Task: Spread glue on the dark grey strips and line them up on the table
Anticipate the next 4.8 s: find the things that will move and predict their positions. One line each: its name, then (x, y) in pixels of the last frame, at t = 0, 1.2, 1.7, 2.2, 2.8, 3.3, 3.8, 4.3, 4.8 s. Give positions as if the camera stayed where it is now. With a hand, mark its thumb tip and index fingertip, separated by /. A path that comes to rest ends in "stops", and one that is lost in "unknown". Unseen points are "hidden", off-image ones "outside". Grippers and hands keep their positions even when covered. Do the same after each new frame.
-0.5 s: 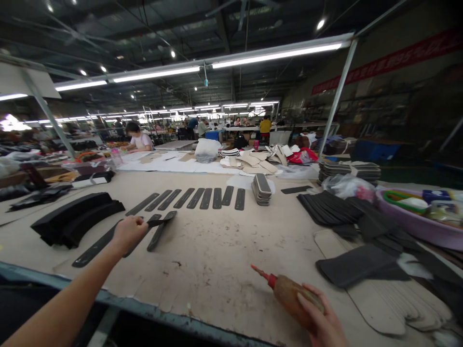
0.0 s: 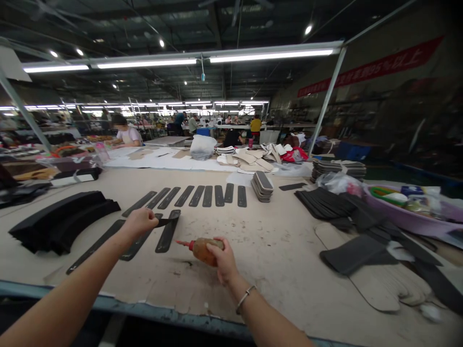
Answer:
amber glue bottle with red nozzle: (205, 251) (216, 261) (180, 262) (262, 283) (322, 304) (339, 305) (338, 303) stops
dark grey strip: (165, 222) (184, 201) (184, 202) (201, 196) (216, 248) (220, 235) (216, 198) (214, 203) (221, 213)
dark grey strip: (168, 232) (185, 244) stops
left hand: (154, 221)/(152, 227) (163, 191)/(161, 194) (162, 191)/(160, 195) (184, 186)/(183, 189) (208, 272)/(209, 275) (207, 232)/(204, 233) (210, 184)/(204, 183) (207, 183)/(201, 184) (209, 215)/(206, 219)
right hand: (209, 245)/(215, 239) (221, 258)/(228, 254) (182, 261)/(192, 252) (271, 282)/(272, 272) (340, 305)/(331, 289) (361, 308)/(346, 291) (360, 307)/(346, 291) (353, 302)/(339, 288) (356, 304)/(341, 288)

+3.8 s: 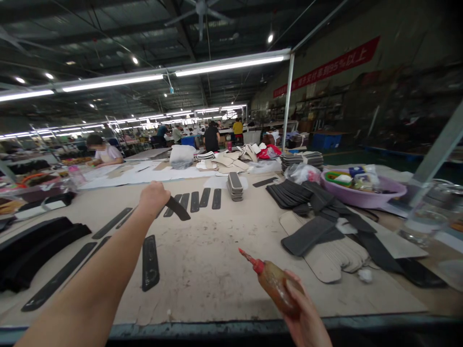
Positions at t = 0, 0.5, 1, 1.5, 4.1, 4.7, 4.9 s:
amber glue bottle with red nozzle: (278, 286) (273, 287) (275, 286) (275, 291) (318, 282) (343, 285) (342, 285)
dark grey strip: (176, 207) (178, 212) (181, 221) (186, 244) stops
left hand: (166, 195)/(163, 195) (166, 195)/(163, 196) (168, 226)/(167, 230) (180, 257)/(180, 258) unknown
right hand: (289, 285)/(288, 273) (283, 282)/(283, 272) (287, 283)/(284, 272) (284, 283)/(281, 275) (340, 285)/(331, 276) (371, 292)/(355, 282) (368, 293)/(355, 282)

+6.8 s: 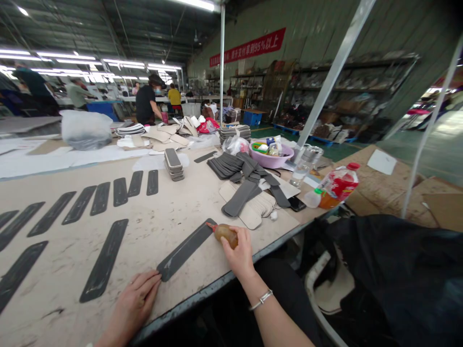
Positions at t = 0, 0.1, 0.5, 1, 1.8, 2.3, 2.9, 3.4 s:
amber glue bottle with red nozzle: (226, 235) (226, 235) (231, 243) (198, 273) (219, 258) (209, 261) (230, 244) (200, 272)
dark grey strip: (187, 249) (187, 249) (183, 252) (178, 254) (183, 250) (186, 248) (184, 248) (180, 250)
right hand: (226, 239)/(229, 230) (228, 238)/(230, 229) (230, 244)/(235, 236) (201, 275)/(204, 262) (222, 261)/(224, 251) (214, 263)/(214, 252) (229, 245)/(235, 236) (203, 273)/(206, 260)

